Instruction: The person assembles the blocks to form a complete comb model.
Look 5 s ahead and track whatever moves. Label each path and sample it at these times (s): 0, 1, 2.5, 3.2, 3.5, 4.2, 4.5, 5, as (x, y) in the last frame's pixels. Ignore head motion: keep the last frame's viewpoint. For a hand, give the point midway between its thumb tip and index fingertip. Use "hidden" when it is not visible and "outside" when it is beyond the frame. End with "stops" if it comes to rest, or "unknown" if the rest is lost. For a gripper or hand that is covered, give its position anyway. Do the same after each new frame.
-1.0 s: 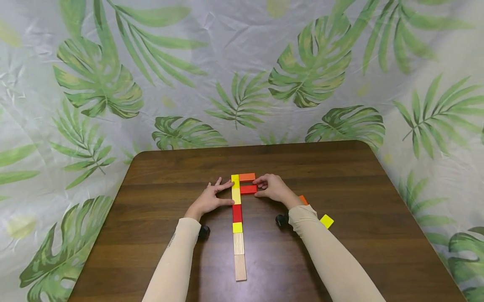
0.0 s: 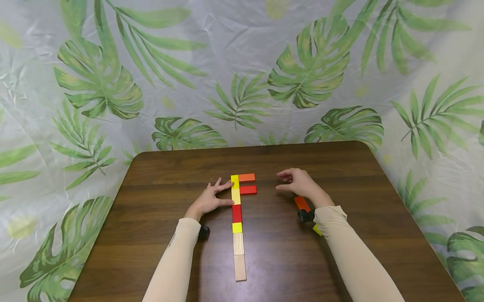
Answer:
orange wooden block: (302, 204) (302, 205) (297, 203) (294, 201) (286, 199) (265, 199) (258, 200) (252, 203)
right hand: (281, 180) (305, 200) (300, 204) (302, 204) (295, 200) (274, 200) (267, 201) (261, 203)

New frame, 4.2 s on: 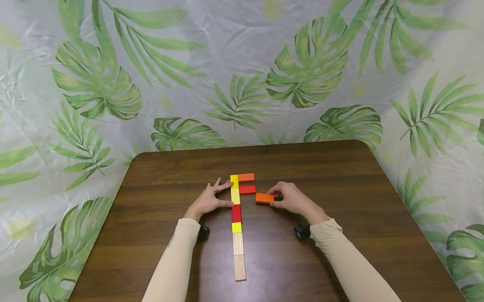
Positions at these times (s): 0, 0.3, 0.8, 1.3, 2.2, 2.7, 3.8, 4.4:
orange wooden block: (265, 199) (258, 200) (251, 203) stops
right hand: (274, 199) (266, 200) (260, 202) (258, 203) (261, 202) (276, 200) (322, 215) (329, 222)

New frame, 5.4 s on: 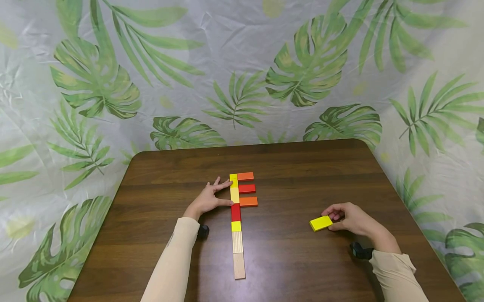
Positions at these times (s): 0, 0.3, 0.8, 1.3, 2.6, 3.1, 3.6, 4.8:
yellow wooden block: (321, 223) (317, 221) (304, 213) (289, 210) (259, 213) (252, 216) stops
right hand: (329, 223) (326, 220) (312, 212) (299, 209) (268, 214) (262, 216) (260, 217) (264, 215)

